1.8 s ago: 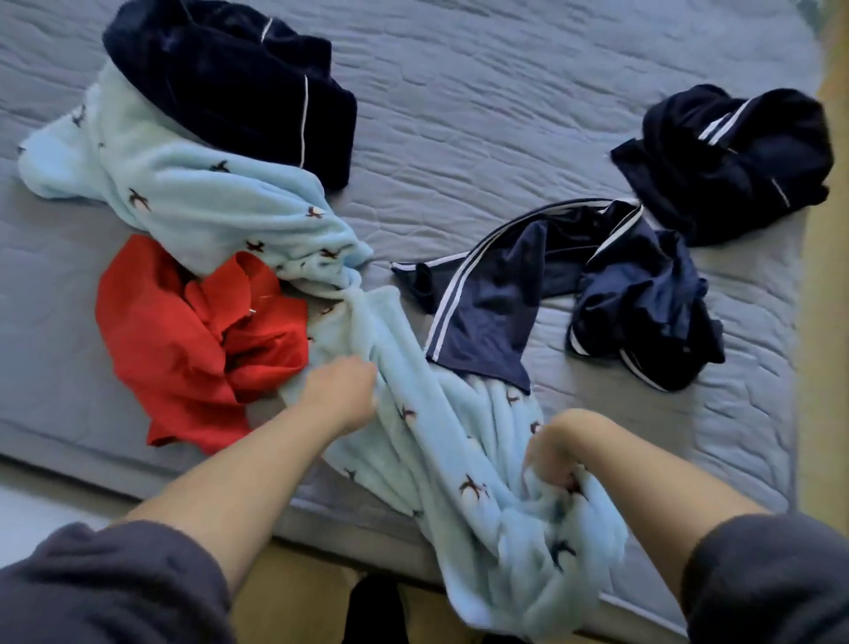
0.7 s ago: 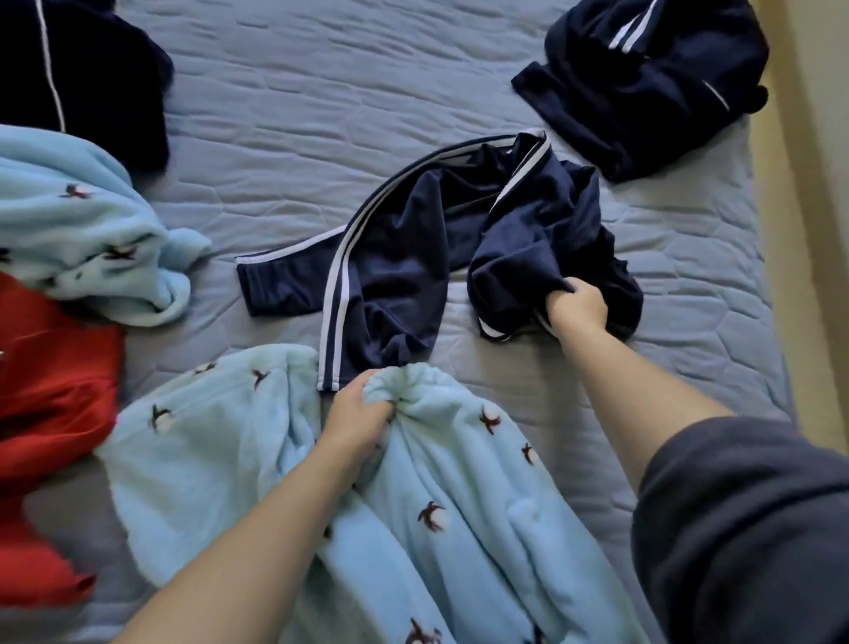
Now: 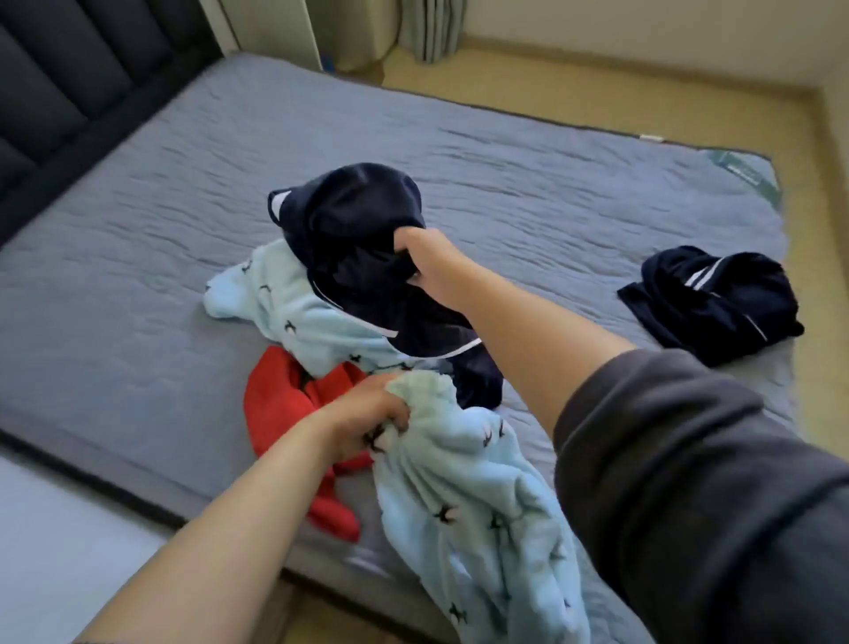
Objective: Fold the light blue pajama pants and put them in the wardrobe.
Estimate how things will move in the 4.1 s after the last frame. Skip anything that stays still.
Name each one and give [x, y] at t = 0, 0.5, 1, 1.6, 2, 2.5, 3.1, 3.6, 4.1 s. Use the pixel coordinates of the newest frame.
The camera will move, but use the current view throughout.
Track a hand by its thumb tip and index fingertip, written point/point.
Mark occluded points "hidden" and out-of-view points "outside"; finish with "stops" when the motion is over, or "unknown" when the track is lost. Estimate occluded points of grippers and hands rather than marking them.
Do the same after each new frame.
light blue fleece pajama pants: [471, 511] [340, 577] hidden hidden hidden hidden hidden hidden hidden
right hand: [390, 254]/[388, 249] [294, 130]/[288, 189] unknown

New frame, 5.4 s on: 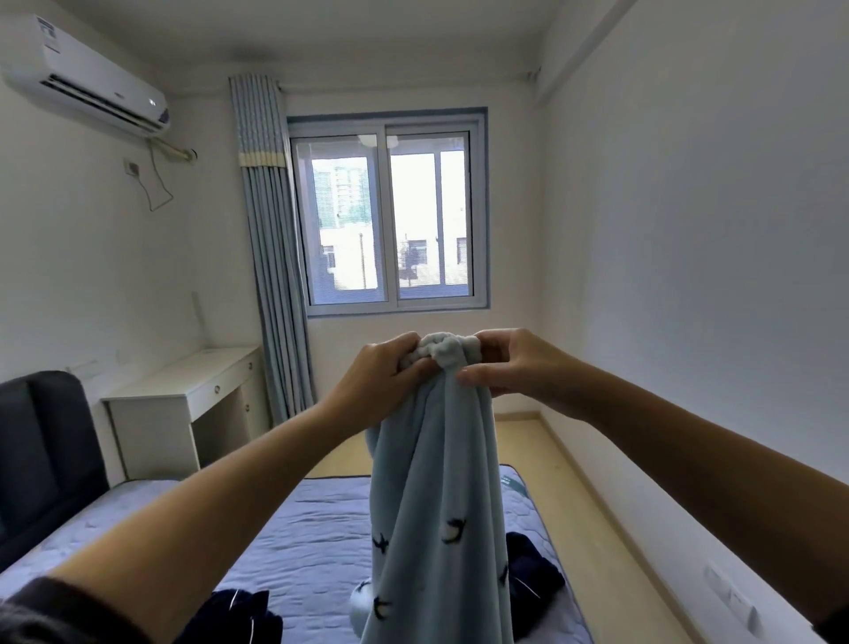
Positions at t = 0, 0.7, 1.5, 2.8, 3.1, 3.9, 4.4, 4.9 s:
light blue fleece pajama pants: [438, 511] [462, 523] [427, 533] [389, 521] [416, 509] [413, 452] [415, 402] [431, 423]
left hand: [436, 357]/[418, 366] [402, 437]/[394, 412] [384, 416]/[373, 402] [330, 411]/[330, 376] [326, 403]/[332, 393] [373, 289]/[373, 271] [348, 287]/[370, 286] [381, 282]/[380, 279]
right hand: [456, 376]/[449, 362] [505, 381]/[480, 357] [502, 404]/[491, 408] [485, 369]/[487, 377] [486, 352]/[480, 357] [488, 275]/[502, 293] [497, 259]/[478, 268] [469, 271]/[479, 279]

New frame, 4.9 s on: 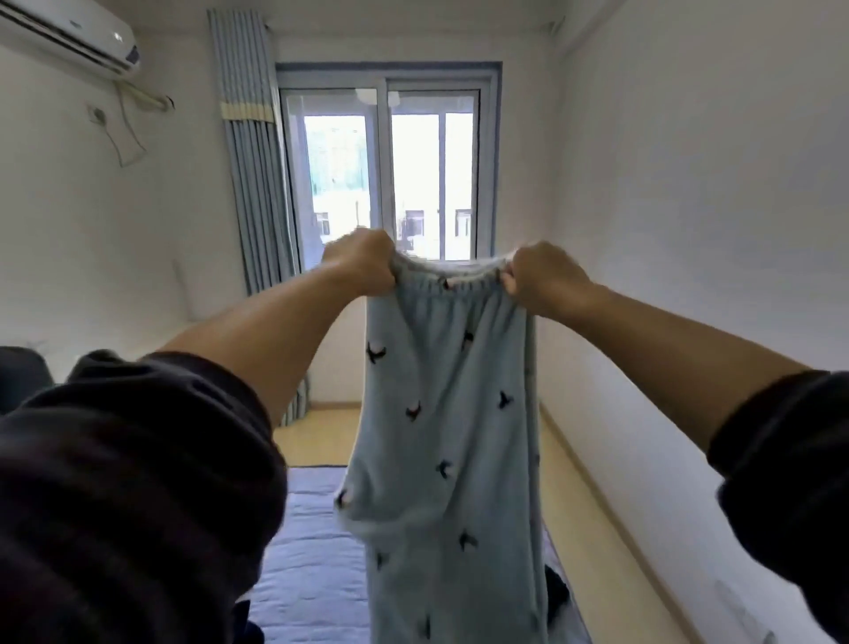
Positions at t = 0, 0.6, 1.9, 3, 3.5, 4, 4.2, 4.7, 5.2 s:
light blue fleece pajama pants: [448, 471] [449, 459] outside [368, 570] [408, 568] [423, 432] [439, 419] outside outside
left hand: [387, 278]/[384, 274] [373, 350]/[374, 335] [388, 397]/[395, 377] [330, 290]/[345, 291] [355, 331]/[358, 321] [352, 257]/[355, 244] [370, 296]/[371, 284] outside outside
right hand: [505, 267]/[516, 277] [556, 353]/[564, 345] [544, 426]/[557, 454] [487, 344]/[481, 345] [516, 331]/[521, 343] [497, 252]/[490, 245] [526, 292]/[522, 286] outside outside

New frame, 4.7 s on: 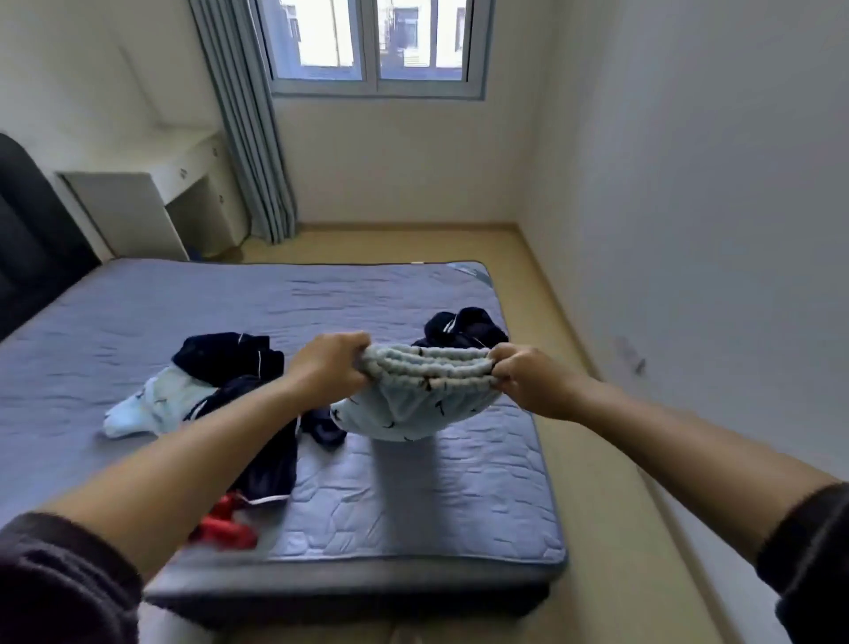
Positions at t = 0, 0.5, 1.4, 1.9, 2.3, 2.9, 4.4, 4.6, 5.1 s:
light blue fleece pajama pants: [418, 396] [397, 516] [397, 475] [401, 482] [399, 479] [398, 475] [398, 475] [399, 473] [402, 484]
left hand: [359, 374]/[354, 365] [351, 528]/[348, 522] [369, 465]/[360, 473] [364, 491]/[363, 501] [360, 540]/[354, 542] [361, 559]/[359, 561] [336, 518]/[339, 522] [326, 521]/[331, 518] [353, 454]/[350, 464]
right hand: [491, 381]/[500, 388] [474, 511]/[485, 518] [420, 468]/[431, 472] [423, 491]/[426, 495] [449, 529]/[457, 524] [445, 546]/[446, 545] [440, 479]/[438, 484] [436, 478]/[435, 486] [434, 442]/[435, 454]

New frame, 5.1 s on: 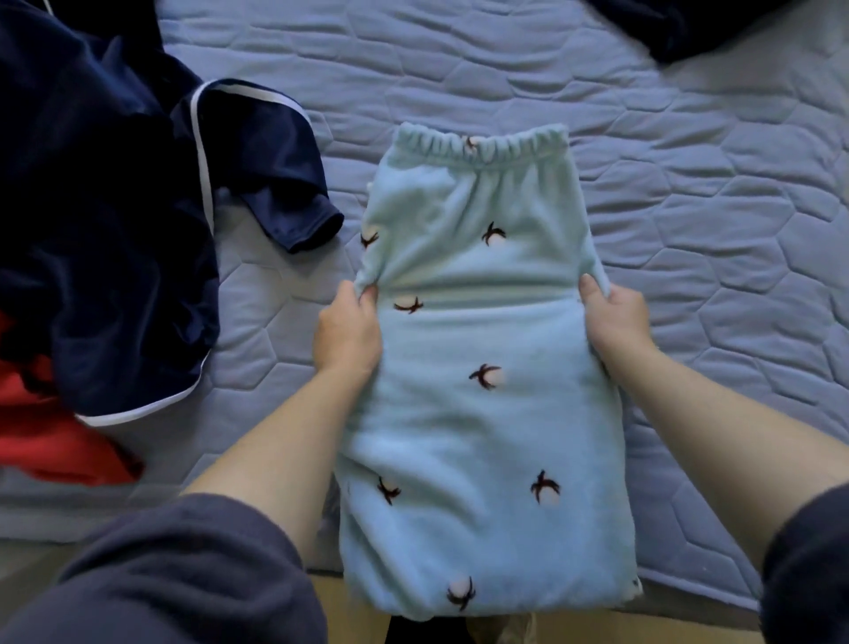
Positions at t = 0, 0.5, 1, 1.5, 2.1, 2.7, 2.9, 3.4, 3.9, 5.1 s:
light blue fleece pajama pants: [484, 372] [480, 364] [480, 368] [481, 412] [496, 322] [465, 277] [460, 278] [469, 280] [464, 272] [483, 318]
left hand: [363, 284]/[355, 304] [366, 184]/[359, 198] [374, 409]/[374, 399] [401, 601]/[390, 566] [275, 216]/[359, 266] [384, 242]/[325, 212] [365, 223]/[353, 241] [338, 149]/[320, 185] [312, 234]/[320, 262] [376, 324]/[403, 336]
right hand: [585, 274]/[574, 302] [573, 194]/[572, 218] [566, 345]/[560, 348] [617, 610]/[612, 586] [720, 225]/[640, 257] [562, 246]/[605, 228] [553, 238]/[562, 257] [581, 142]/[576, 177] [602, 221]/[581, 254] [596, 305]/[558, 316]

